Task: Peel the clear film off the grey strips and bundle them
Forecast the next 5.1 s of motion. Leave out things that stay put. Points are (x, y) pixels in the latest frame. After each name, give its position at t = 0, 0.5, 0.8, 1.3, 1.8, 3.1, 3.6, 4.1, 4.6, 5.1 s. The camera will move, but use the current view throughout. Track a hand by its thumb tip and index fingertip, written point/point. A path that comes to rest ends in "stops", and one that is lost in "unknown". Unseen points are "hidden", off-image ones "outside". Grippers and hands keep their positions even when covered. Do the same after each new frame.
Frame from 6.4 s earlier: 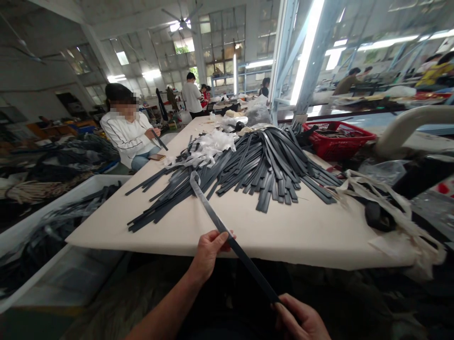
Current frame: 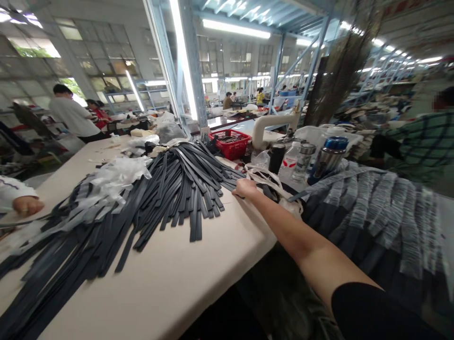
grey strip: (231, 184) (224, 183) (218, 195) (225, 248) (195, 274) (228, 220) stops
grey strip: hidden (228, 181) (223, 195) (229, 251) (199, 273) (236, 218) (235, 219) (235, 220) stops
clear film sleeve: hidden hidden hidden hidden hidden hidden hidden hidden (83, 212) (110, 199)
right hand: (235, 191)/(238, 187) (230, 192)/(234, 192) (222, 206)/(231, 211) (276, 326)/(289, 330) outside/(264, 326) (228, 228)/(231, 236) unknown

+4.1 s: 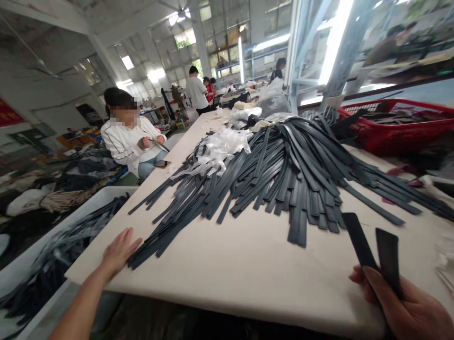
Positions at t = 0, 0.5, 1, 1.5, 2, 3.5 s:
grey strip: (363, 253) (367, 256) (366, 252) (356, 261) (279, 275) (314, 296)
grey strip: (389, 264) (391, 270) (390, 271) (382, 264) (282, 268) (337, 296)
clear film sleeve: hidden (204, 169) (218, 165) (231, 197) (230, 217) (255, 251)
left hand: (135, 242)/(132, 231) (203, 173)/(199, 181) (224, 175)/(222, 178) (231, 230)/(230, 229) (244, 275)/(244, 277) (285, 320)/(279, 323)
right hand: (363, 270)/(355, 280) (367, 272)/(356, 278) (369, 272)/(358, 279) (349, 262)/(328, 270) (255, 253)/(251, 258) (319, 314)/(294, 302)

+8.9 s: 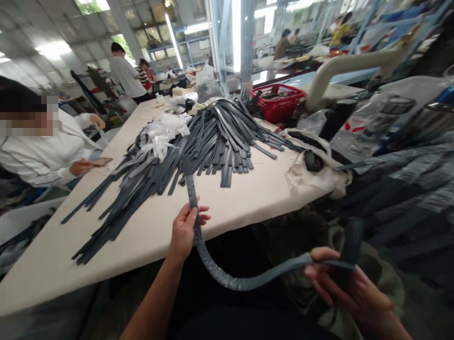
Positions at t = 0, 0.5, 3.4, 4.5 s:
grey strip: (238, 283) (253, 302) hidden hidden
grey strip: (349, 255) (297, 196) (359, 229) (250, 185)
clear film sleeve: (238, 283) (253, 302) hidden hidden
left hand: (197, 208)/(199, 199) (247, 244)/(254, 244) unknown
right hand: (342, 270)/(307, 262) (278, 207)/(262, 209) (338, 224)/(317, 242) (249, 189)/(247, 192)

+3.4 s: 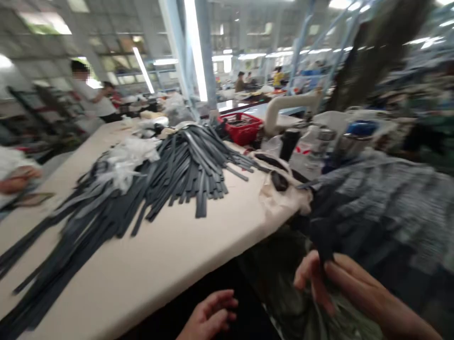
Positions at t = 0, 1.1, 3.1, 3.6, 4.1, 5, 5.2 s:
grey strip: (325, 255) (223, 214) (175, 259) (175, 280) (172, 272) (183, 255) (195, 250)
clear film sleeve: hidden (121, 171) hidden (102, 275) (113, 271) (141, 250) (133, 250)
right hand: (308, 253)/(294, 275) (222, 219)/(221, 222) (124, 257)/(129, 265) (111, 307)/(114, 314) (113, 274)/(115, 283) (134, 238)/(130, 244) (156, 226)/(155, 232)

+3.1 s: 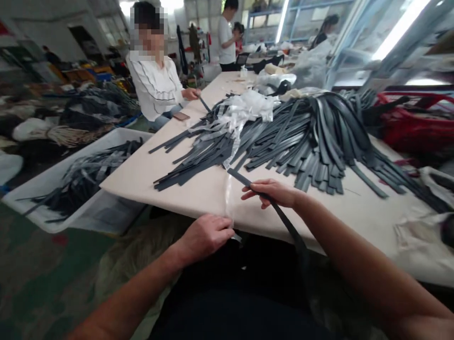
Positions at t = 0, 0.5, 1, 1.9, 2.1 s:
grey strip: (280, 213) (276, 227) (284, 221) (289, 217) (304, 221)
clear film sleeve: hidden (232, 186) (244, 189) (260, 189) (255, 185)
right hand: (246, 185)/(241, 191) (231, 207)/(229, 211) (246, 191)/(239, 196) (259, 177)/(251, 179) (281, 180)/(271, 183)

